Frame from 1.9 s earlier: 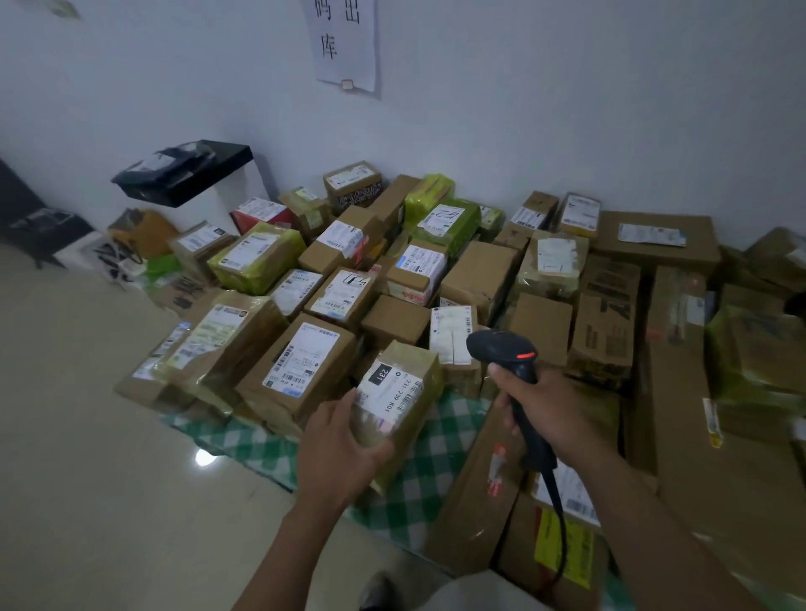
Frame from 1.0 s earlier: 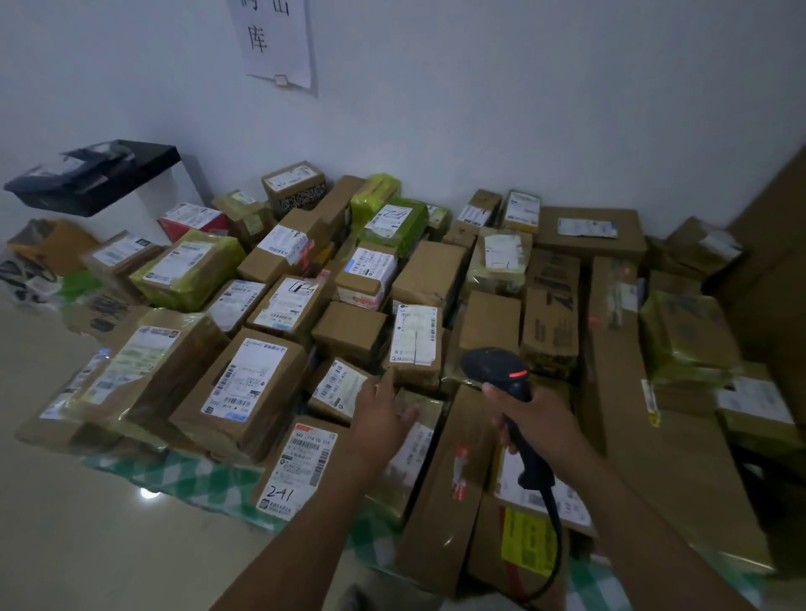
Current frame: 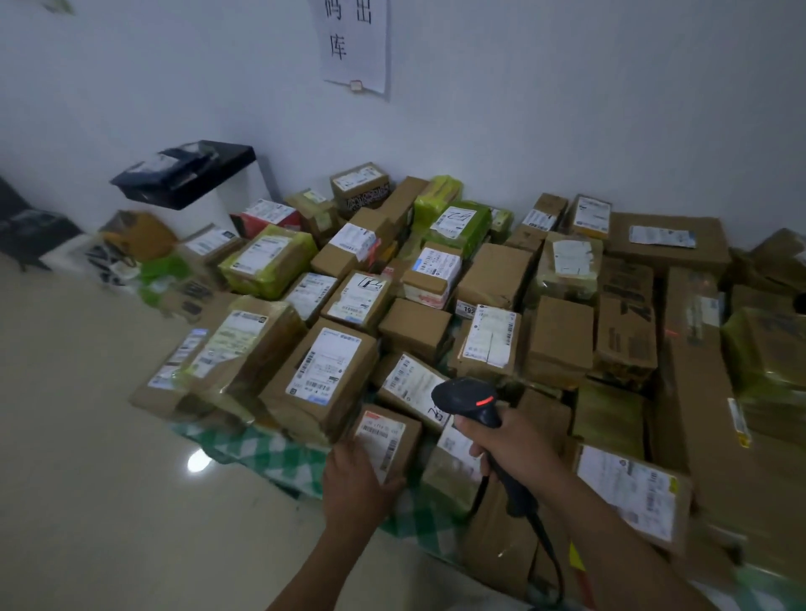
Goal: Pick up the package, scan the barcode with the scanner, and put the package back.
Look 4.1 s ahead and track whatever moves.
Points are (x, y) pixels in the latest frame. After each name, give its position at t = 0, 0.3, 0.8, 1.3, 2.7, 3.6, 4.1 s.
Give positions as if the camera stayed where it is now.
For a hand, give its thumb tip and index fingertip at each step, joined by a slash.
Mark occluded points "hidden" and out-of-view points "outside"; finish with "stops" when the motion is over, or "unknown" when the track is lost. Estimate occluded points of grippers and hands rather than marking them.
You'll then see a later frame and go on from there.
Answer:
black barcode scanner: (485, 428) (466, 457) (450, 447) (459, 449) (504, 436) (526, 412) (540, 420)
cardboard box marked 2-11: (380, 447) (374, 455) (372, 438) (328, 399) (361, 462) (385, 450) (375, 465)
left hand: (404, 468)/(357, 429) (401, 491)/(331, 446) (375, 481)/(343, 428) (309, 414)/(278, 377) (330, 465)/(304, 455) (408, 419)/(388, 389) (423, 403)/(404, 375)
right hand: (455, 420)/(462, 428) (435, 447)/(449, 471) (432, 427)/(429, 425) (429, 451)/(438, 453) (476, 435)/(478, 440) (498, 403)/(514, 430) (510, 407)/(523, 426)

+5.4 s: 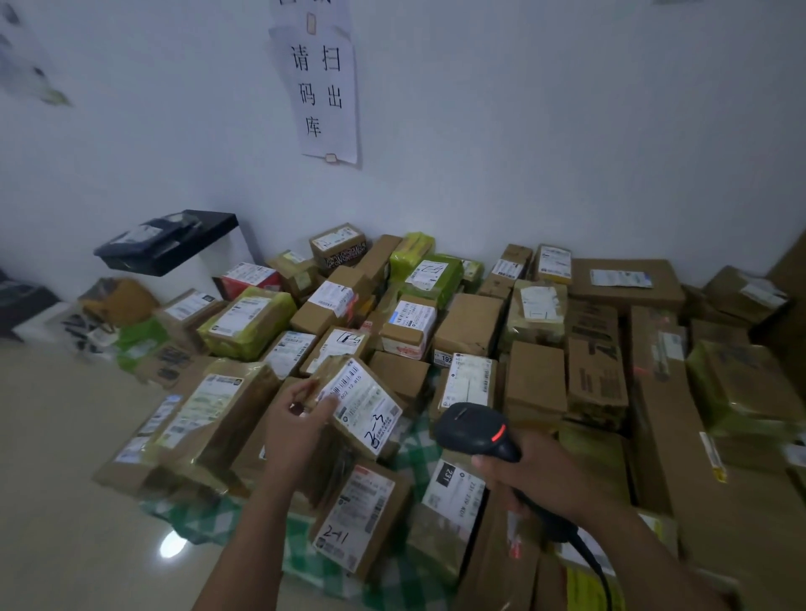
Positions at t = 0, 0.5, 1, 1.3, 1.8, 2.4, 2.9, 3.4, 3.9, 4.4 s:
black barcode scanner: (496, 456) (486, 465) (501, 480) (501, 478) (501, 466) (471, 479) (476, 420) (475, 374) (443, 377) (447, 360)
cardboard box marked 2-3: (359, 406) (373, 440) (385, 452) (384, 451) (372, 470) (367, 480) stops
cardboard box marked 2-5: (399, 374) (399, 374) (399, 374) (399, 374) (399, 374) (399, 374) (399, 374) (396, 374) (402, 378) (401, 352)
left hand: (334, 398)/(318, 382) (333, 412)/(339, 407) (350, 421)/(369, 414) (349, 420)/(369, 413) (343, 431)/(339, 431) (382, 482)/(372, 445) (378, 438)/(369, 410) (397, 400)/(380, 367) (403, 396)/(371, 356) (396, 373)/(371, 342)
right hand: (474, 459)/(487, 465) (461, 467)/(468, 469) (474, 482)/(481, 483) (473, 481)/(484, 490) (476, 461)/(491, 487) (444, 470)/(455, 494) (448, 408)/(460, 433) (451, 361)/(454, 374) (423, 352)/(423, 375) (436, 335)/(431, 361)

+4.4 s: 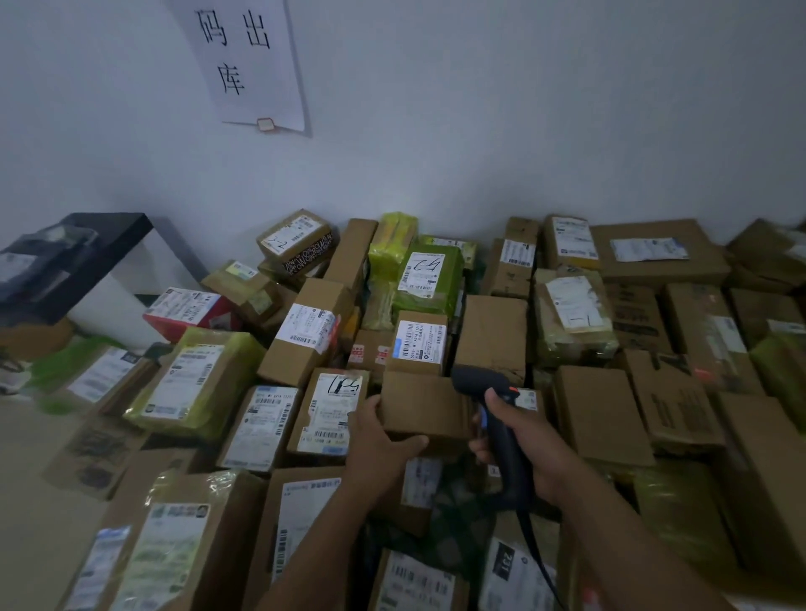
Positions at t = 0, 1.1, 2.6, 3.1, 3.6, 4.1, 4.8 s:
black barcode scanner: (499, 425) (564, 428) (607, 471) (640, 421) (550, 391) (557, 391) (509, 425)
cardboard box marked 2-5: (426, 409) (429, 444) (433, 426) (554, 418) stops
flat cardboard box with small label: (413, 491) (413, 491) (413, 491) (413, 491) (424, 465) (420, 461) (453, 476)
left hand: (423, 437)/(377, 391) (409, 417)/(368, 371) (389, 409)/(383, 393) (494, 389)/(501, 399) (437, 455)/(424, 430) (445, 489)/(398, 423) (446, 432)/(441, 409)
right hand: (481, 395)/(470, 420) (542, 400)/(514, 400) (583, 446)/(568, 464) (617, 390)/(601, 430) (521, 376)/(530, 407) (530, 379)/(538, 408) (490, 397)/(468, 407)

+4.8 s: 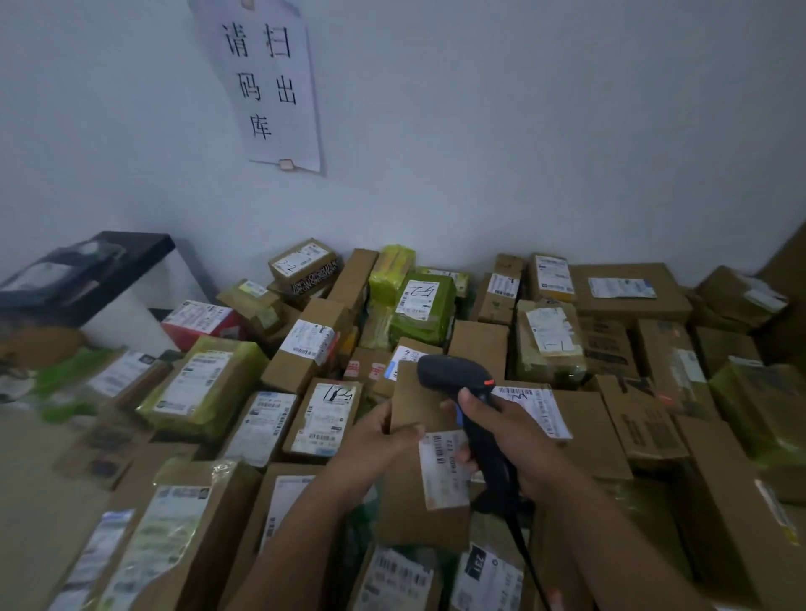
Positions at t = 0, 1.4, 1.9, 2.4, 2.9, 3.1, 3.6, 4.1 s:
black barcode scanner: (475, 418) (488, 453) (495, 437) (528, 440) (528, 439) (525, 439) (585, 417) (562, 429)
cardboard box marked 2-5: (529, 413) (529, 413) (529, 413) (529, 413) (529, 413) (529, 413) (516, 418) (496, 436)
flat cardboard box with small label: (426, 460) (365, 406) (362, 425) (398, 470) (414, 475) (414, 472) (397, 517) (397, 517)
left hand: (424, 428)/(421, 409) (316, 408)/(304, 395) (317, 422)/(310, 401) (352, 469)/(349, 464) (394, 504)/(395, 483) (404, 506)/(405, 486) (446, 450)/(434, 413) (480, 481)/(450, 388)
right hand: (458, 390)/(443, 406) (465, 454)/(483, 474) (472, 432)/(485, 458) (501, 424)/(510, 454) (501, 428)/(513, 458) (500, 429)/(513, 455) (564, 404)/(565, 419) (546, 405)/(536, 425)

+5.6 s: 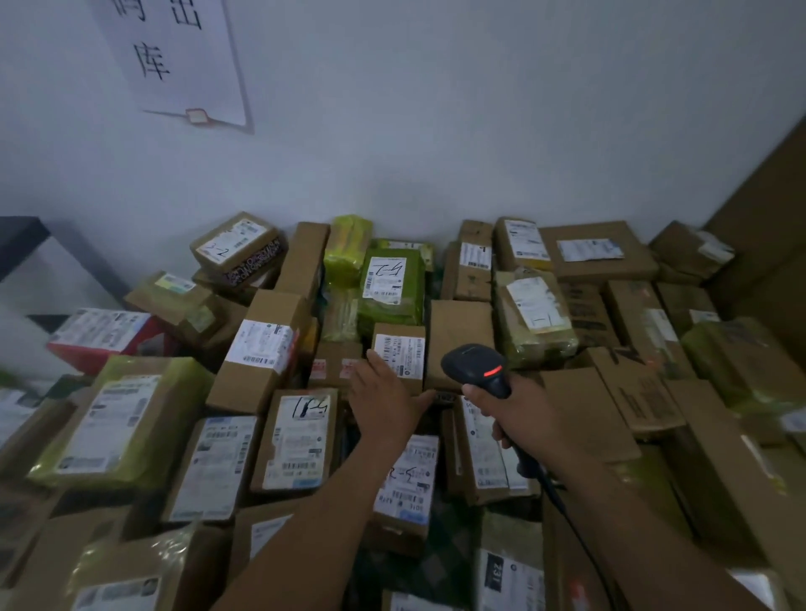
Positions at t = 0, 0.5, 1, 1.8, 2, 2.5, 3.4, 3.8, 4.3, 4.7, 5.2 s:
black barcode scanner: (491, 393) (516, 397) (547, 399) (555, 443) (550, 452) (535, 443) (530, 310) (489, 322) (500, 321) (522, 358) (569, 394)
small box with blue-and-white label: (398, 357) (406, 357) (445, 388) (386, 398) (385, 400) (381, 403) (491, 322) (473, 321) stops
small box wrapped in yellowish tape: (384, 394) (384, 394) (384, 394) (384, 394) (384, 394) (384, 394) (384, 394) (389, 371) (390, 373) (403, 350) (452, 385)
left hand: (436, 390)/(365, 350) (430, 398)/(365, 352) (440, 402)/(378, 342) (378, 428)/(316, 358) (374, 429)/(314, 359) (371, 430)/(308, 368) (483, 337)/(468, 343) (408, 382)/(370, 363) (418, 394)/(366, 361) (395, 356)/(380, 341) (492, 484)/(409, 361)
right hand: (464, 387)/(478, 399) (487, 387)/(494, 395) (527, 385)/(510, 371) (522, 438)/(538, 468) (521, 448)/(538, 474) (509, 439)/(522, 463) (505, 306)/(513, 334) (468, 322)/(477, 335) (480, 324)/(490, 337) (493, 354)/(493, 345) (561, 373)/(521, 371)

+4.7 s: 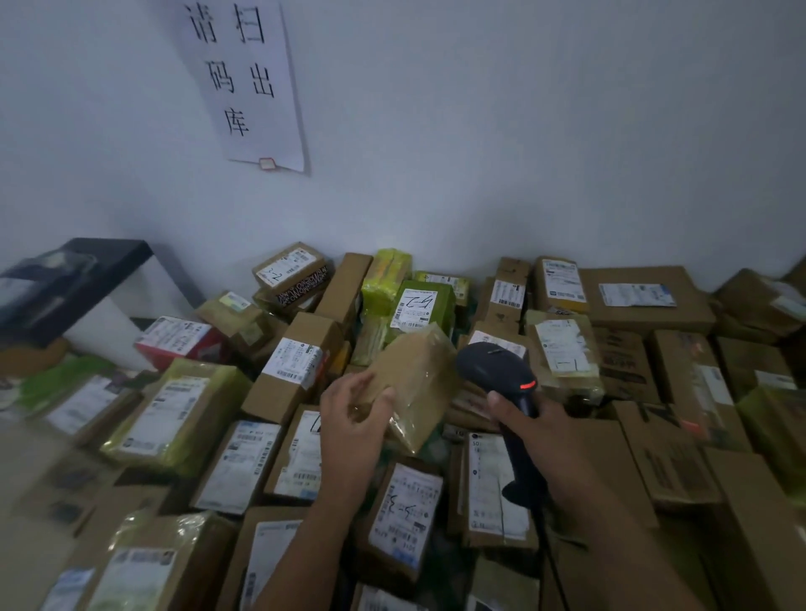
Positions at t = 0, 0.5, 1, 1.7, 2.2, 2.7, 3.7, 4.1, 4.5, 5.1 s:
black barcode scanner: (510, 403) (537, 447) (542, 476) (509, 496) (509, 509) (500, 475) (482, 383) (478, 389) (523, 382) (481, 387)
small box with blue-and-white label: (489, 357) (489, 357) (489, 357) (489, 357) (489, 357) (489, 357) (489, 357) (489, 357) (473, 354) (405, 387)
small box wrapped in yellowish tape: (411, 382) (442, 456) (379, 422) (388, 453) (385, 466) (377, 443) (407, 401) (413, 400) (406, 394) (406, 394)
left hand: (391, 388)/(378, 371) (456, 526)/(396, 394) (372, 450)/(326, 412) (361, 458)/(341, 406) (362, 466)/(343, 410) (352, 438)/(332, 399) (405, 426)/(399, 381) (403, 429)/(397, 397) (466, 367)/(455, 360) (392, 402)/(375, 379)
right hand: (481, 396)/(484, 387) (521, 424)/(499, 416) (502, 463)/(513, 486) (479, 503)/(489, 499) (480, 519)/(489, 506) (477, 484)/(489, 485) (461, 386)/(465, 379) (461, 397)/(465, 387) (505, 366)/(505, 380) (459, 376)/(460, 386)

